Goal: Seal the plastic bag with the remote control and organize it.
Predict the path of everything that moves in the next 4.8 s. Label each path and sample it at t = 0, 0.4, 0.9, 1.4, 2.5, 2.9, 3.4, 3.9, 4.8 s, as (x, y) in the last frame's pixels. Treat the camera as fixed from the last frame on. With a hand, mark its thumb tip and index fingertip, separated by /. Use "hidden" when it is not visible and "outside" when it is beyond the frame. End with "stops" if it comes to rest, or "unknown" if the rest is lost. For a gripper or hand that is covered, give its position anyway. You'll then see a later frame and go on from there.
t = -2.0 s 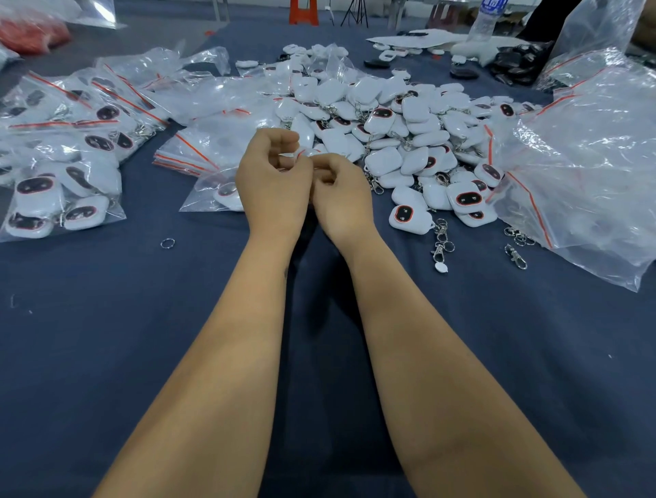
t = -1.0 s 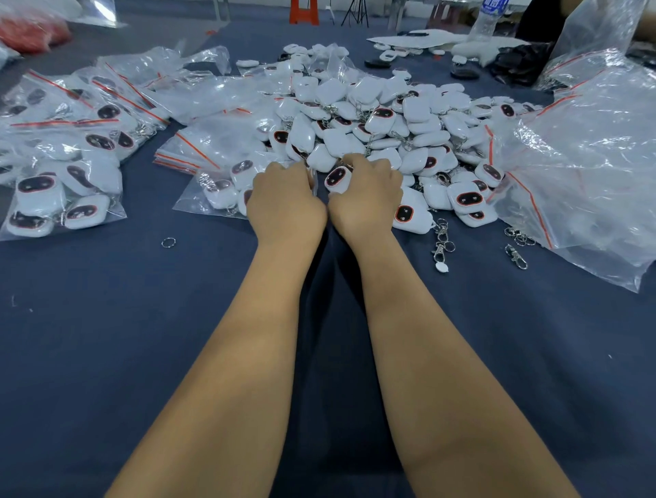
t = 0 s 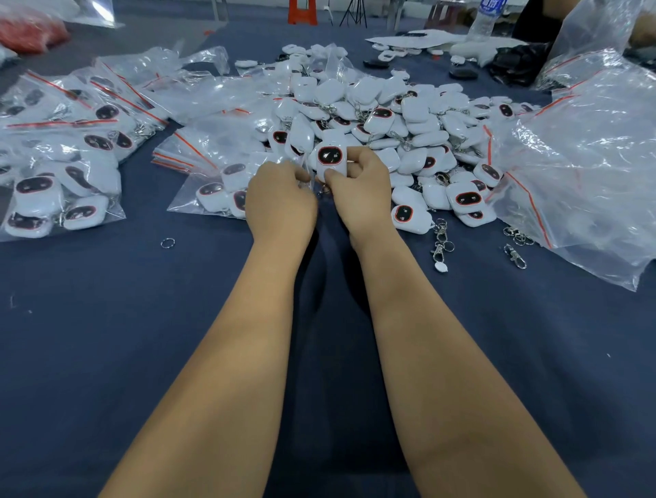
white keychain remote with black and red face: (330, 161) (322, 166) (324, 166) (324, 166) (342, 148) (339, 146) (346, 152) hidden hidden
left hand: (294, 184)/(305, 172) (308, 173)/(321, 159) (320, 162)/(327, 162) (320, 166)/(325, 165) (315, 187)/(318, 161) (308, 181)/(305, 151) (303, 175)/(299, 147) (300, 165)/(303, 138) (312, 184)/(323, 173)
right hand: (330, 175)/(333, 159) (320, 180)/(321, 163) (325, 171)/(314, 158) (330, 173)/(319, 163) (345, 150)/(346, 139) (336, 149)/(342, 145) (343, 153)/(348, 154) (318, 159)/(313, 168) (358, 185)/(379, 161)

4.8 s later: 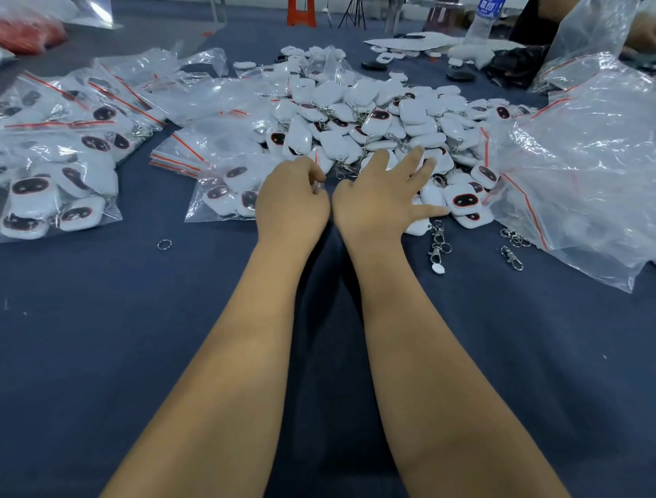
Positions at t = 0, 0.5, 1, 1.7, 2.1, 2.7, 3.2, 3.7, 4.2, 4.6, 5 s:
clear zip bag of white remotes: (238, 187) (225, 188) (224, 188) (225, 187) (227, 188) (227, 188) (226, 188) (226, 187) (226, 184) stops
white keychain remote with black and red face: hidden (355, 175) (330, 161) (317, 170) (319, 169) (319, 172) (317, 170) (321, 172) (340, 148) (330, 156) (348, 144)
left hand: (309, 185)/(321, 174) (288, 192)/(310, 180) (295, 185)/(305, 163) (292, 186)/(308, 142) (306, 171)/(316, 149) (313, 171)/(315, 156) (314, 173)/(310, 149) (302, 167)/(307, 147) (299, 183)/(297, 164) (296, 166)/(298, 142) (282, 170)/(288, 149)
right hand: (355, 187)/(376, 162) (357, 187)/(364, 163) (317, 172)/(328, 156) (318, 188)/(315, 156) (316, 184)/(313, 158) (326, 178)/(314, 162) (323, 178)/(310, 160) (323, 174)/(314, 159) (337, 160)/(340, 140) (325, 166)/(332, 151) (343, 151)/(344, 141)

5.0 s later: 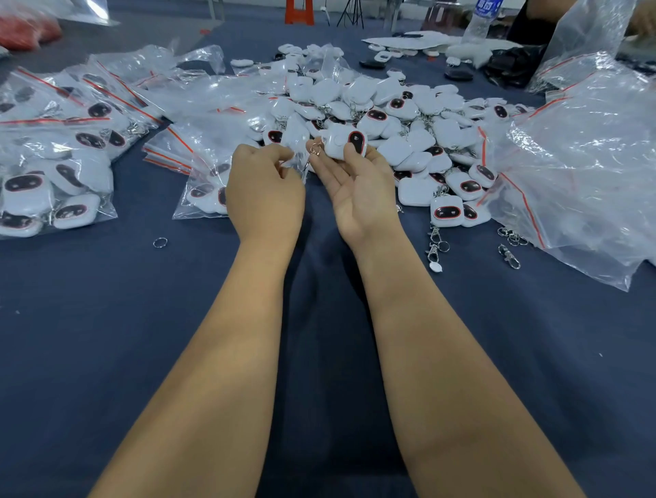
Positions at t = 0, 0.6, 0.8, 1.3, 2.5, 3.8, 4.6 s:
white keychain remote with black and red face: (345, 142) (312, 162) hidden hidden hidden hidden hidden
white keychain remote with black and red face: hidden hidden hidden hidden (339, 162) (321, 160) (323, 169)
left hand: (279, 168)/(285, 146) (295, 158)/(307, 149) (300, 160)/(312, 151) (300, 157)/(315, 149) (286, 184)/(302, 175) (305, 165)/(309, 137) (310, 163)/(317, 148)
right hand: (341, 149)/(341, 139) (306, 174)/(302, 165) (305, 169)/(298, 166) (300, 176)/(287, 180) (341, 179)/(341, 154) (318, 165)/(335, 185) (324, 168)/(316, 174)

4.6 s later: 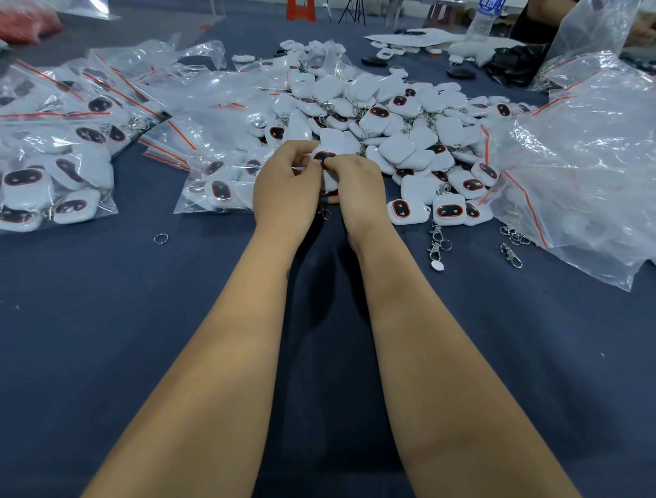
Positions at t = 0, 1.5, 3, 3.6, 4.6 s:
white keychain remote with black and red face: (325, 166) (331, 151) (343, 142) hidden hidden
white keychain remote with black and red face: hidden hidden hidden (361, 170) (344, 165)
left hand: (312, 159)/(319, 145) (303, 159)/(310, 144) (299, 163)/(296, 134) (303, 163)/(317, 136) (278, 196)/(297, 173)
right hand: (325, 165)/(318, 171) (332, 156)/(337, 160) (333, 151)/(339, 150) (303, 179)/(282, 180) (355, 148)/(342, 154)

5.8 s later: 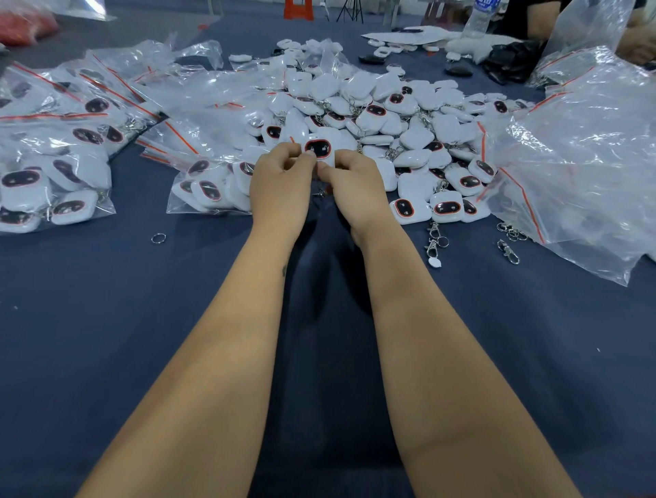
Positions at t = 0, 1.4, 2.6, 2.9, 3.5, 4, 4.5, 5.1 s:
white keychain remote with black and red face: (320, 153) (321, 162) (342, 144) (327, 141) hidden hidden hidden hidden
white keychain remote with black and red face: hidden hidden hidden hidden hidden hidden (358, 164) (321, 170)
left hand: (310, 154)/(315, 160) (311, 157)/(317, 166) (303, 186)/(298, 154) (294, 156)/(292, 129) (298, 156)/(313, 141) (302, 176)/(309, 170) (307, 193)/(304, 185) (286, 188)/(308, 152)
right hand: (319, 169)/(324, 180) (323, 164)/(327, 169) (344, 153)/(347, 149) (325, 152)/(323, 142) (297, 167)/(280, 173) (348, 181)/(345, 152) (340, 182)/(352, 141) (315, 172)/(313, 163)

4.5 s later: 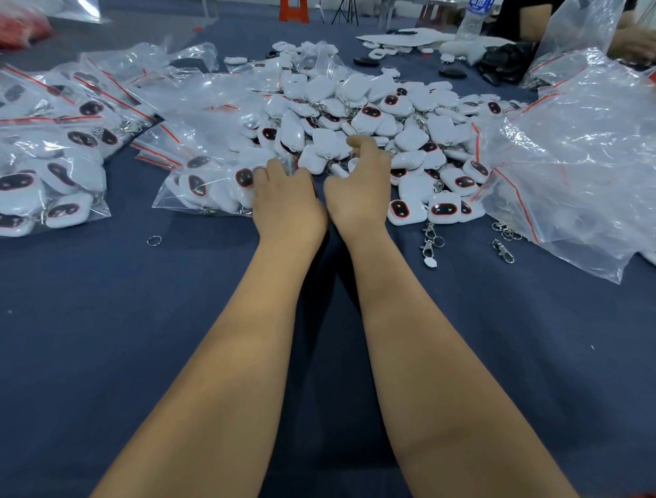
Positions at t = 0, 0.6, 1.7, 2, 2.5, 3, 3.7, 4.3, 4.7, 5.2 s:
white keychain remote with black and red face: (354, 165) (317, 172) (312, 159) (312, 159) (316, 164) (314, 165) (312, 166) (316, 164) (335, 151) (319, 150)
left hand: (303, 194)/(300, 186) (282, 189)/(304, 154) (290, 161)/(296, 165) (299, 162)/(305, 177) (301, 161)/(305, 175) (302, 160)/(303, 178) (303, 163)/(301, 170) (290, 170)/(294, 155) (287, 191)/(289, 166) (287, 156)/(286, 136)
right hand: (336, 183)/(347, 142) (310, 173)/(309, 165) (309, 174)/(320, 161) (310, 174)/(316, 164) (315, 166)/(303, 158) (314, 168)/(304, 159) (315, 173)/(303, 159) (316, 158)/(314, 164) (331, 163)/(336, 153) (313, 158)/(316, 145)

